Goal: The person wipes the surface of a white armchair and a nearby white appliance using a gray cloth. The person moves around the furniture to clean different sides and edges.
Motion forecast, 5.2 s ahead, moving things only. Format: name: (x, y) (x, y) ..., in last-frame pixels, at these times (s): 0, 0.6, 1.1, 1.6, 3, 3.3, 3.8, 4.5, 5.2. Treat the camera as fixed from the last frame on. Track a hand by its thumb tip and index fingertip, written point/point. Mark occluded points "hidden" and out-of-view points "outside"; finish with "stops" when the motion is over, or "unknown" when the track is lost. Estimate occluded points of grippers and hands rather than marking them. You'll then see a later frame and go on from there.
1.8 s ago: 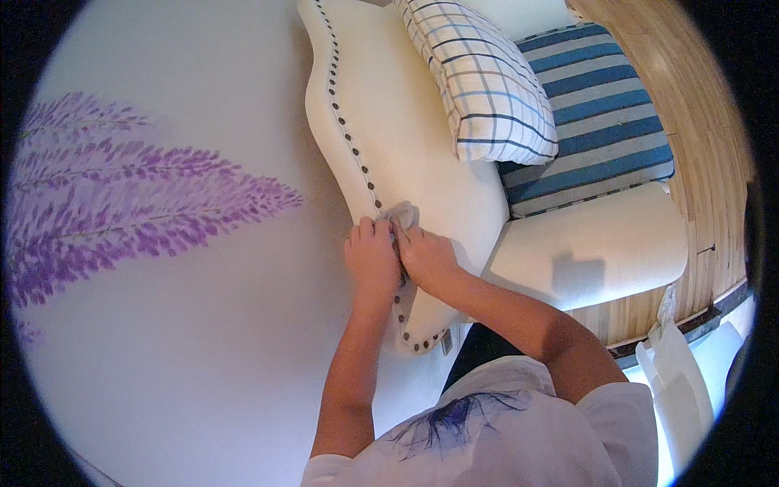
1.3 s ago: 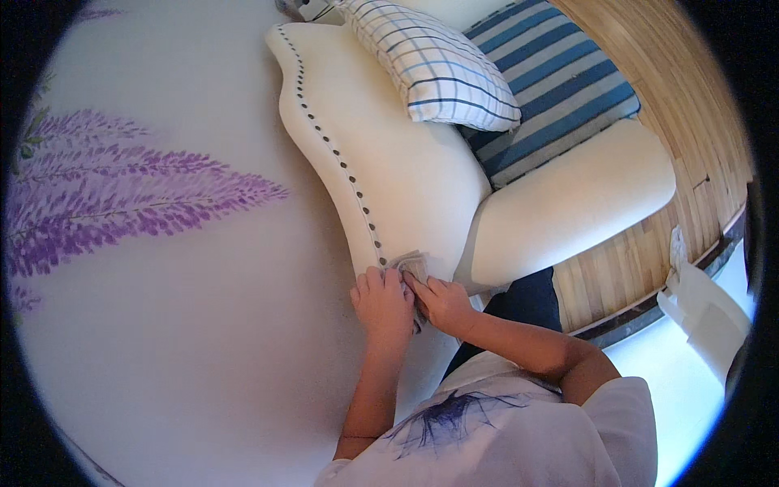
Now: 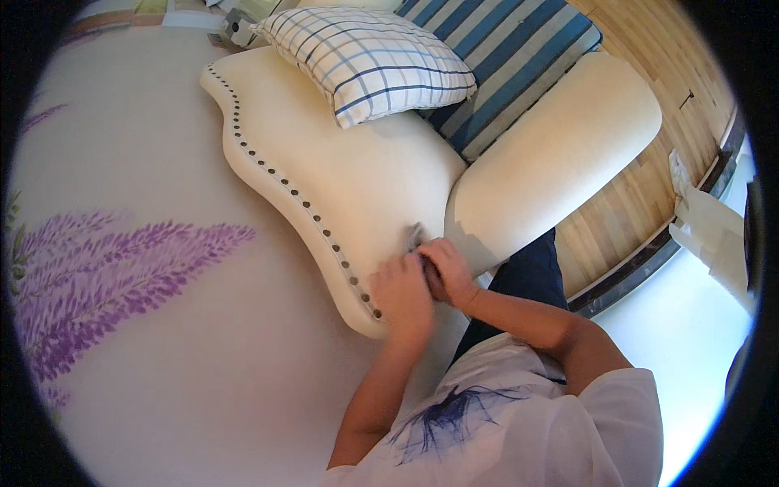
gray cloth: (422, 256) (404, 199) (383, 240) (344, 183) (365, 199) (379, 200) (421, 204) (406, 251) (383, 259)
left hand: (415, 270)/(411, 265) (394, 210)/(390, 192) (382, 258)/(374, 240) (344, 201)/(339, 183) (373, 214)/(362, 188) (379, 217)/(377, 188) (420, 213)/(414, 193) (397, 255)/(397, 245) (383, 259)/(376, 251)
right hand: (425, 265)/(421, 250) (413, 197)/(400, 182) (401, 254)/(386, 228) (363, 192)/(352, 176) (384, 203)/(370, 184) (397, 204)/(387, 188) (429, 211)/(423, 193) (414, 262)/(410, 244) (386, 271)/(385, 255)

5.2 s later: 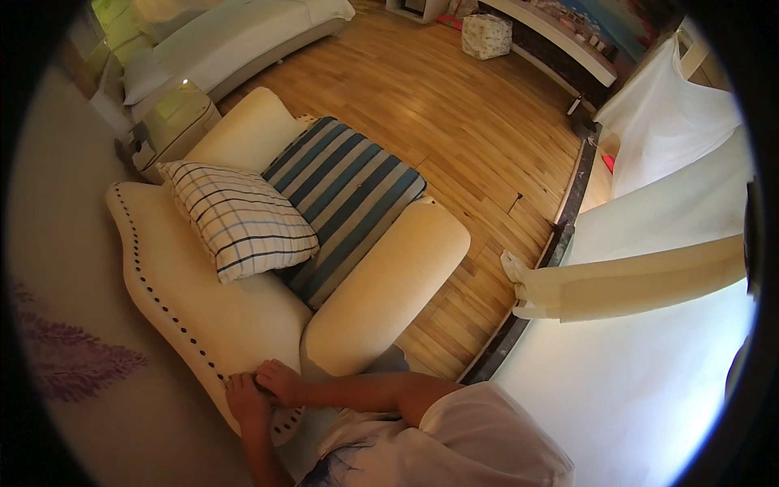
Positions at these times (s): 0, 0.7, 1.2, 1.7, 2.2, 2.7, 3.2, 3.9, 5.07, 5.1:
gray cloth: (258, 386) (252, 364) (235, 339) (210, 369) (155, 313) (169, 324) (165, 317) (201, 358) (245, 403) (248, 404)
left hand: (258, 387)/(252, 380) (253, 364)/(247, 359) (233, 343)/(227, 339) (215, 379)/(202, 367) (162, 321)/(148, 309) (178, 335)/(167, 324) (171, 326)/(161, 317) (206, 366)/(197, 357) (249, 409)/(238, 401) (251, 411)/(240, 403)
right hand: (262, 395)/(260, 382) (258, 368)/(255, 360) (242, 343)/(235, 336) (214, 366)/(206, 359) (163, 314)/(156, 306) (180, 326)/(172, 318) (175, 320)/(166, 310) (210, 356)/(201, 349) (257, 400)/(246, 394) (259, 402)/(248, 395)

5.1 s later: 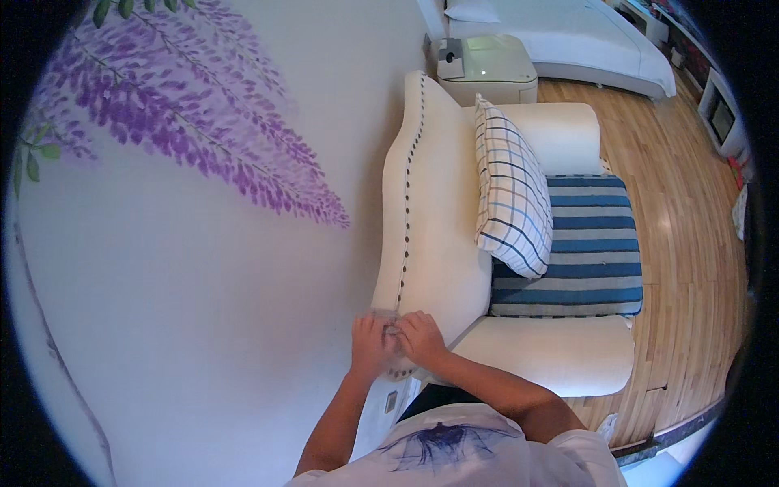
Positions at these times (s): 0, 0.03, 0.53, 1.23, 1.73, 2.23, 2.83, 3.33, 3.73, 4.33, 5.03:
gray cloth: (391, 329) (391, 331) (387, 358) (388, 332) (396, 266) (397, 213) (402, 159) (414, 142) (418, 135) (421, 143) (420, 184)
left hand: (388, 335)/(388, 323) (387, 338)/(388, 326) (385, 367)/(382, 354) (387, 340)/(377, 315) (393, 273)/(385, 252) (394, 223)/(385, 199) (396, 165)/(396, 152) (409, 142)/(410, 136) (414, 136)/(414, 128) (415, 143)/(418, 135) (422, 205)/(420, 185)
right hand: (400, 336)/(399, 324) (400, 338)/(398, 326) (398, 361)/(394, 351) (395, 336)/(392, 326) (403, 274)/(401, 265) (404, 222)/(402, 212) (405, 162)/(405, 155) (416, 140)/(417, 139) (420, 135)/(421, 133) (424, 144)/(425, 142) (428, 200)/(427, 193)

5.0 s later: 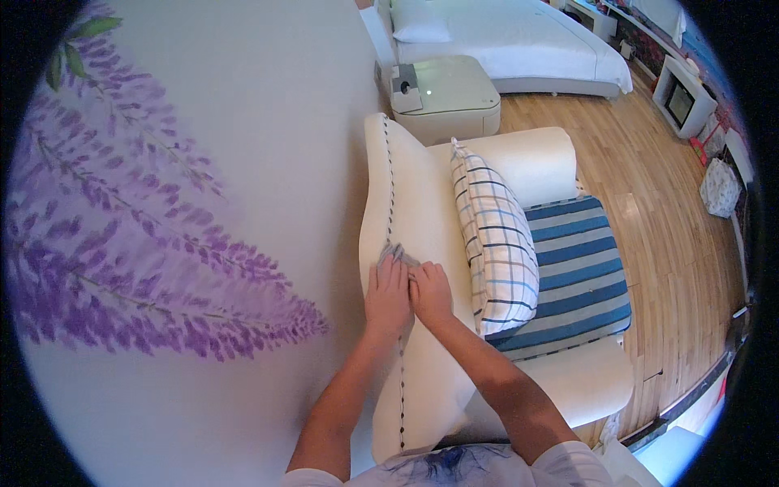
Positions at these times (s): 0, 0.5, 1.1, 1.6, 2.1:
gray cloth: (402, 263) (407, 319) (412, 365) (412, 388) (414, 403)
left hand: (407, 288)/(402, 264) (412, 345)/(408, 321) (417, 384)/(412, 365) (421, 408)/(414, 390) (422, 424)/(416, 406)
right hand: (413, 280)/(411, 273) (421, 337)/(418, 328) (424, 380)/(423, 373) (426, 401)/(424, 395) (430, 416)/(426, 409)

